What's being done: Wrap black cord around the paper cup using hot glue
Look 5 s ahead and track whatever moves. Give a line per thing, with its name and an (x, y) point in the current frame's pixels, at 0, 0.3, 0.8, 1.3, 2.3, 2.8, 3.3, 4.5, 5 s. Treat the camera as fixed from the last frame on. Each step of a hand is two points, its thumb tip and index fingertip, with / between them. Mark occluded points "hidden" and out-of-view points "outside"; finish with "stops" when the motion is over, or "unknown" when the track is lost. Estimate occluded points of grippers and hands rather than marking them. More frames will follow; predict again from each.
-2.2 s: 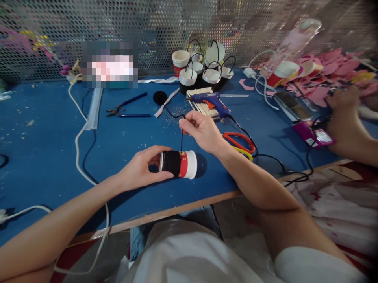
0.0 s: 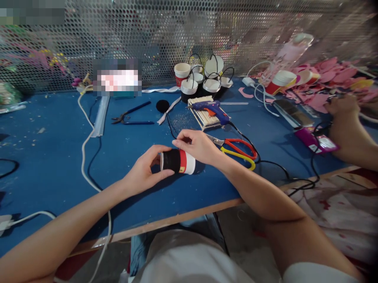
red and white paper cup wrapped in black cord: (178, 161) (179, 164) (181, 170) (174, 158) (166, 146) (166, 145) (166, 146) (170, 151) (167, 149)
blue hot glue gun: (213, 109) (213, 109) (213, 109) (209, 116) (201, 134) (201, 138) stops
black cord trailing from a ball: (175, 138) (175, 138) (171, 134) (169, 124) stops
left hand: (172, 171)/(172, 150) (171, 176)/(175, 157) (173, 181)/(176, 158) (169, 171)/(169, 147) (162, 158)/(163, 141) (163, 158)/(162, 139) (163, 156)/(158, 138) (167, 162)/(163, 142) (164, 150)/(161, 143)

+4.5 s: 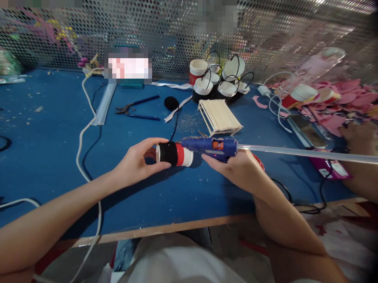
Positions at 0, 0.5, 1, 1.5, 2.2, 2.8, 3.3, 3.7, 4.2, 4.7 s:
red and white paper cup wrapped in black cord: (175, 154) (172, 151) (170, 149) (171, 150) (177, 156) (176, 157) (176, 158) (175, 161) (177, 159) (181, 165)
blue hot glue gun: (213, 147) (215, 151) (213, 155) (216, 150) (213, 146) (235, 106) (224, 114) stops
left hand: (170, 166)/(169, 143) (169, 152)/(165, 143) (163, 147)/(162, 142) (168, 157)/(164, 141) (169, 170)/(173, 148) (169, 169)/(172, 148) (170, 172)/(172, 149) (171, 173)/(173, 151) (170, 172)/(173, 150) (171, 178)/(179, 157)
right hand: (207, 156)/(207, 154) (209, 160)/(208, 158) (209, 163)/(209, 165) (208, 160)/(211, 156) (208, 154)/(206, 155) (229, 111)/(236, 119) (201, 133)/(200, 130) (177, 157)/(176, 156) (206, 144)/(208, 145) (181, 141)/(180, 150)

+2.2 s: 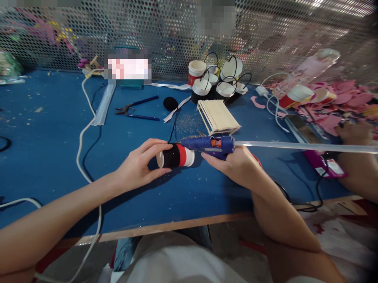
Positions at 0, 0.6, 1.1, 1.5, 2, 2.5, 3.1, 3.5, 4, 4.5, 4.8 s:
red and white paper cup wrapped in black cord: (176, 156) (176, 156) (175, 158) (174, 160) (176, 158) (180, 164) (181, 167) (183, 171) (182, 167) (181, 168) (183, 166)
blue hot glue gun: (211, 145) (233, 106) (223, 114) stops
black cord trailing from a ball: (175, 123) (175, 123) (175, 123) (175, 123) (175, 123) (175, 128) (193, 129) (189, 132) (185, 136) stops
left hand: (168, 169)/(172, 147) (169, 168)/(171, 148) (170, 171)/(172, 149) (171, 172)/(172, 150) (170, 171)/(173, 150) (171, 177)/(178, 156) (172, 179)/(176, 155) (173, 183)/(179, 160) (173, 180)/(181, 160) (171, 173)/(173, 154) (172, 177)/(177, 155)
right hand: (207, 153)/(205, 154) (227, 111)/(234, 119) (199, 132)/(199, 130) (176, 156)/(175, 155) (204, 143)/(206, 144) (180, 141)/(179, 150) (190, 133)/(196, 139) (185, 136)/(192, 143) (179, 142)/(187, 148) (179, 144)/(186, 150) (182, 144)/(189, 149)

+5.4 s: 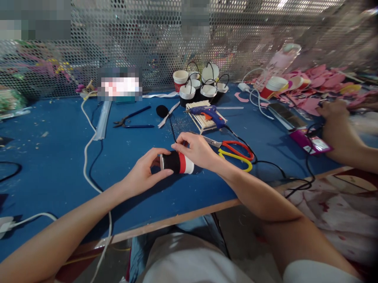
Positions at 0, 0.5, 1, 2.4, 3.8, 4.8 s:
red and white paper cup wrapped in black cord: (177, 163) (181, 169) (174, 159) (168, 150) (165, 147) (170, 152)
blue hot glue gun: (209, 113) (209, 113) (209, 110) (201, 140) (202, 147) (202, 142)
black cord trailing from a ball: (175, 138) (162, 137) (164, 128) stops
left hand: (171, 172)/(170, 154) (172, 180)/(179, 156) (167, 170)/(170, 149) (163, 161)/(165, 143) (162, 156)/(159, 140) (164, 164)/(167, 147)
right hand: (173, 145)/(179, 148) (159, 142)/(168, 144) (211, 114)/(212, 115) (196, 151)/(195, 153) (197, 156)/(202, 157) (202, 151)/(194, 154)

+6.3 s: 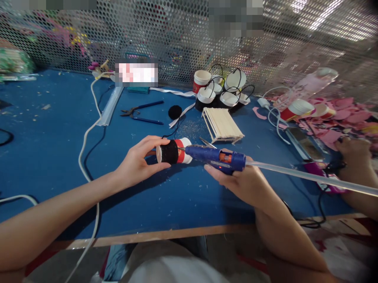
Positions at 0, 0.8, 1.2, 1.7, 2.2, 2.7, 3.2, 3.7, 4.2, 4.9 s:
red and white paper cup wrapped in black cord: (174, 152) (175, 153) (172, 150) (172, 150) (175, 153) (175, 153) (176, 156) (178, 160) (182, 172) (182, 173)
blue hot glue gun: (220, 158) (218, 157) (215, 161) (216, 162) (218, 158) (230, 125) (226, 115) (223, 119) (234, 125) (234, 125)
black cord trailing from a ball: (176, 129) (176, 129) (176, 129) (176, 129) (176, 129) (176, 129) (176, 129) (176, 129) (176, 141) (197, 138)
left hand: (169, 165)/(171, 143) (170, 166)/(172, 144) (168, 156)/(165, 141) (167, 153)/(164, 141) (170, 165)/(170, 143) (169, 165)/(170, 143) (170, 169)/(172, 146) (171, 172)/(174, 148) (172, 183)/(179, 160) (174, 181)/(177, 159)
right hand: (209, 167)/(211, 168) (212, 167)/(203, 166) (207, 167)/(207, 171) (207, 169)/(206, 171) (211, 167)/(205, 166) (224, 135)/(229, 129) (223, 117)/(229, 127) (219, 119)/(224, 120) (172, 151)/(173, 157) (197, 136)/(201, 146)

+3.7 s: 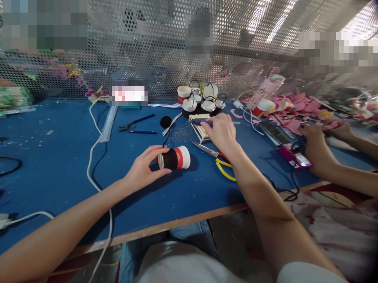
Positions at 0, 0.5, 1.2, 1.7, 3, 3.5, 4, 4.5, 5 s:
red and white paper cup wrapped in black cord: (174, 159) (179, 168) (179, 169) (182, 170) (179, 164) (179, 164) (178, 163) (182, 169) (183, 175)
black cord trailing from a ball: (168, 137) (170, 144) (187, 140) (185, 141) (180, 144) (178, 145) (178, 144) (178, 145) (173, 148)
left hand: (170, 170)/(170, 150) (172, 179)/(175, 159) (173, 177)/(173, 159) (174, 181)/(177, 160) (172, 174)/(172, 156) (171, 178)/(174, 157) (171, 174)/(173, 154) (174, 181)/(180, 163) (174, 186)/(182, 164)
right hand: (202, 123)/(206, 124) (168, 151)/(170, 157) (185, 137)/(190, 145) (182, 140)/(188, 147) (179, 147)/(183, 152) (178, 148)/(182, 153) (178, 147)/(180, 152) (178, 147)/(179, 151) (174, 149)/(176, 153)

